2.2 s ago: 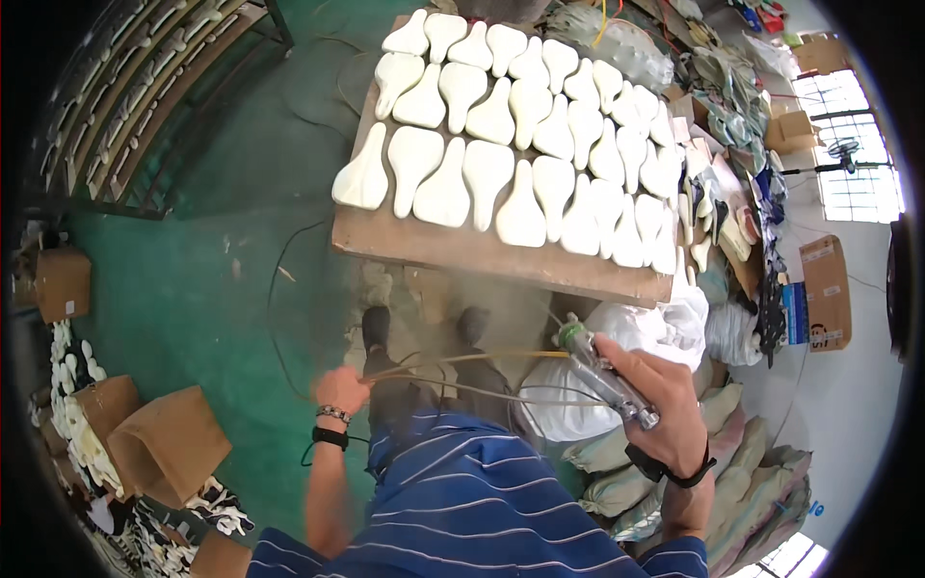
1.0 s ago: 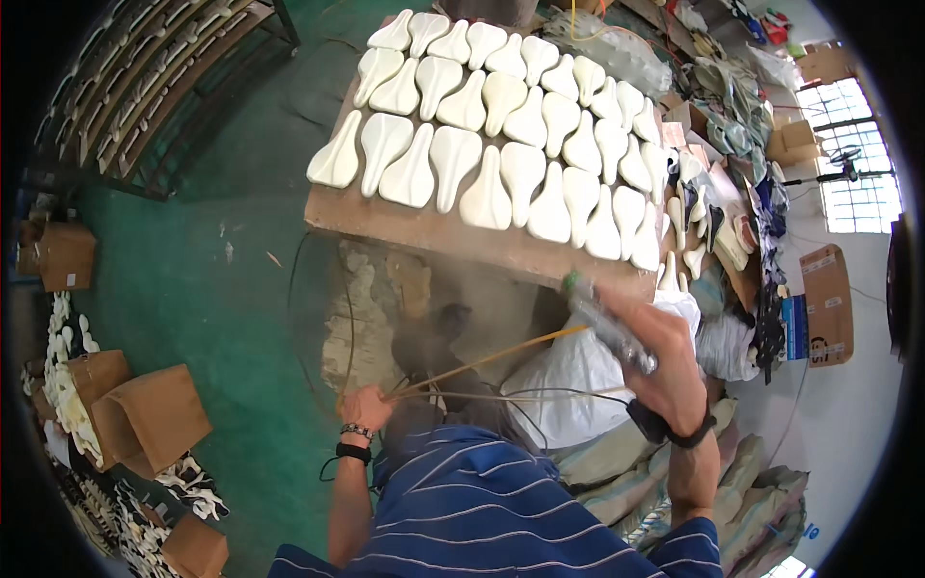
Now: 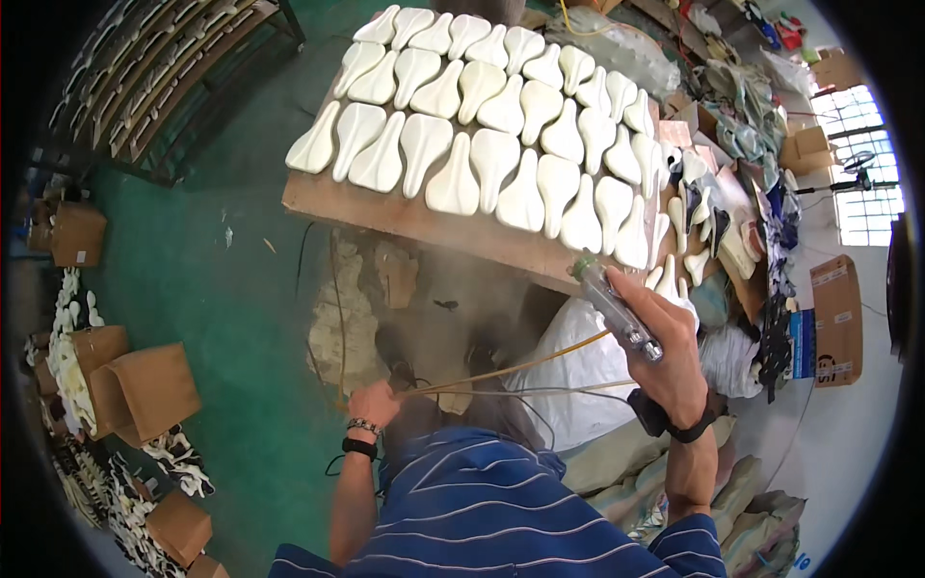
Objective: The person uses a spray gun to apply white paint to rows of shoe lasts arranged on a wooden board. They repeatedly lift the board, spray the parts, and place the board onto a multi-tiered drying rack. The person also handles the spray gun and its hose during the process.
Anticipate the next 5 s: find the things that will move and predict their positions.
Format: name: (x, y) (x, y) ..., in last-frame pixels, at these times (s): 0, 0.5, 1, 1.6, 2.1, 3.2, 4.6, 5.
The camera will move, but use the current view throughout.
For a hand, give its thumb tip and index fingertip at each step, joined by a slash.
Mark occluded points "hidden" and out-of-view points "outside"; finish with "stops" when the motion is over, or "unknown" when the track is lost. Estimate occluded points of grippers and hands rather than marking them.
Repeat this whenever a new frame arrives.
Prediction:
metal spray gun: (614, 308) (622, 330) (648, 305) (674, 343) (672, 353) (679, 386) (696, 396) (698, 376)
yellow spray gun hose: (491, 374) (528, 366) (560, 357) (569, 342) (593, 369) (600, 385) (622, 376) (626, 367)
left hand: (404, 396)/(389, 398) (441, 398)/(424, 399) (464, 396)/(447, 397) (471, 386)/(455, 386) (506, 407)/(493, 410) (499, 405)/(488, 403) (514, 394)/(503, 390) (511, 394)/(501, 390)
right hand: (627, 340)/(613, 273) (666, 350)/(658, 285) (687, 326)/(683, 264) (708, 351)/(702, 296) (709, 361)/(709, 316) (724, 400)/(724, 353) (738, 400)/(744, 359) (740, 385)/(753, 342)

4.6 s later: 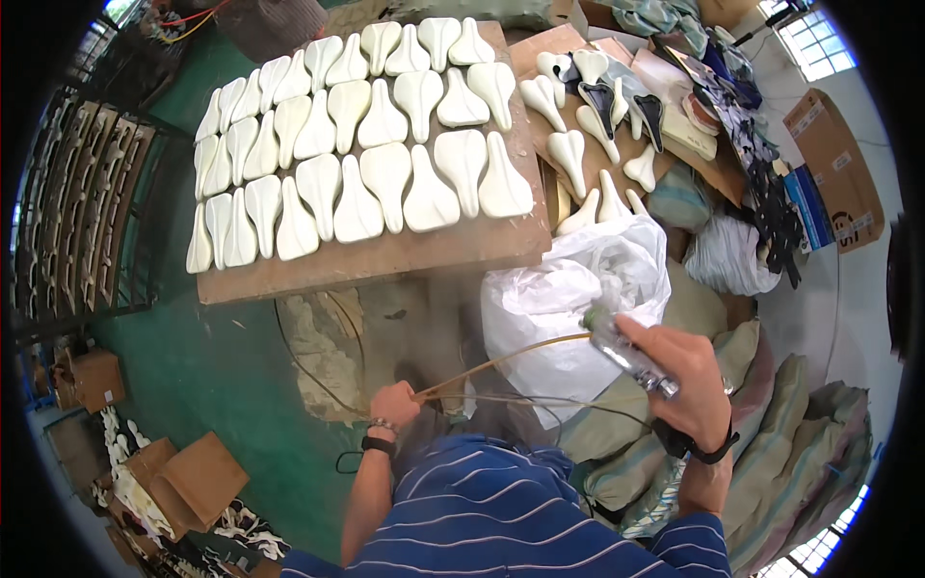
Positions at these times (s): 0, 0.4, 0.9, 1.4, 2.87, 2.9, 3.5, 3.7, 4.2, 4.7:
metal spray gun: (627, 353) (622, 326) (638, 391) (658, 352) (631, 339) (634, 335) (598, 323) (598, 323) (598, 323) hidden
yellow spray gun hose: (488, 364) (490, 352) (500, 372) (520, 376) (492, 401) (495, 398) (497, 357) (425, 357) (518, 302) (518, 303)
left hand: (421, 400)/(410, 398) (420, 400)/(409, 398) (419, 399)/(415, 396) (425, 396)/(414, 394) (385, 384)/(377, 379) (381, 384)/(373, 377) (419, 370)/(411, 352) (404, 378)/(399, 350) (328, 468)/(324, 469) (328, 357)/(322, 352)
right hand: (650, 372)/(624, 312) (643, 350)/(626, 280) (664, 410)/(646, 344) (681, 374)/(676, 307) (634, 373)/(639, 365) (634, 363)/(636, 360) (426, 391)/(436, 364) (442, 362)/(448, 358) (543, 308)/(551, 321) (540, 290)/(544, 293)

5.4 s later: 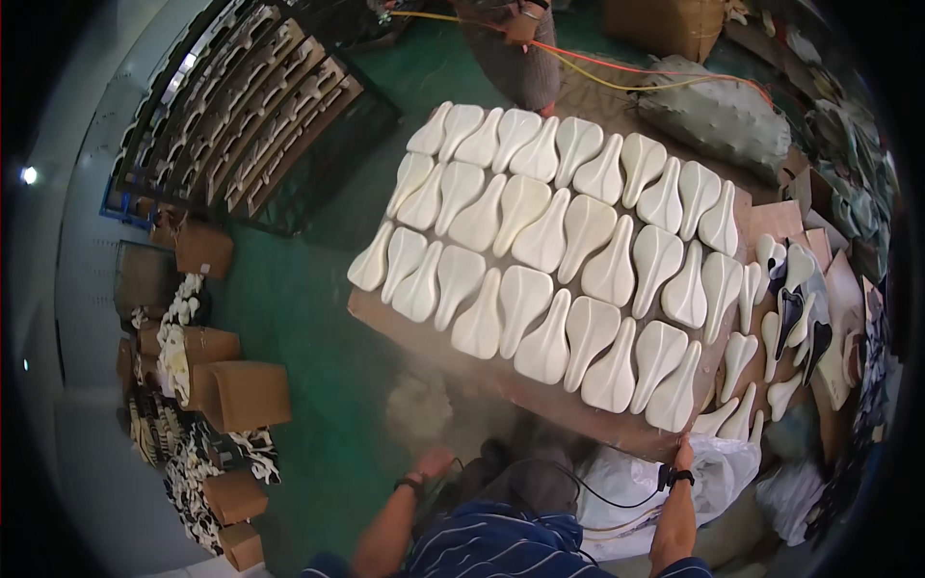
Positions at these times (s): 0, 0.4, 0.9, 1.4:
wooden board with white foam parts: (549, 272) (557, 288) (529, 280) (475, 272)
left hand: (451, 460)/(450, 457) (474, 370)/(473, 376) (481, 368)/(485, 369) (424, 352)/(433, 353)
right hand: (685, 430)/(675, 438) (707, 433)/(701, 441) (739, 452)/(730, 450) (758, 467)/(754, 464)

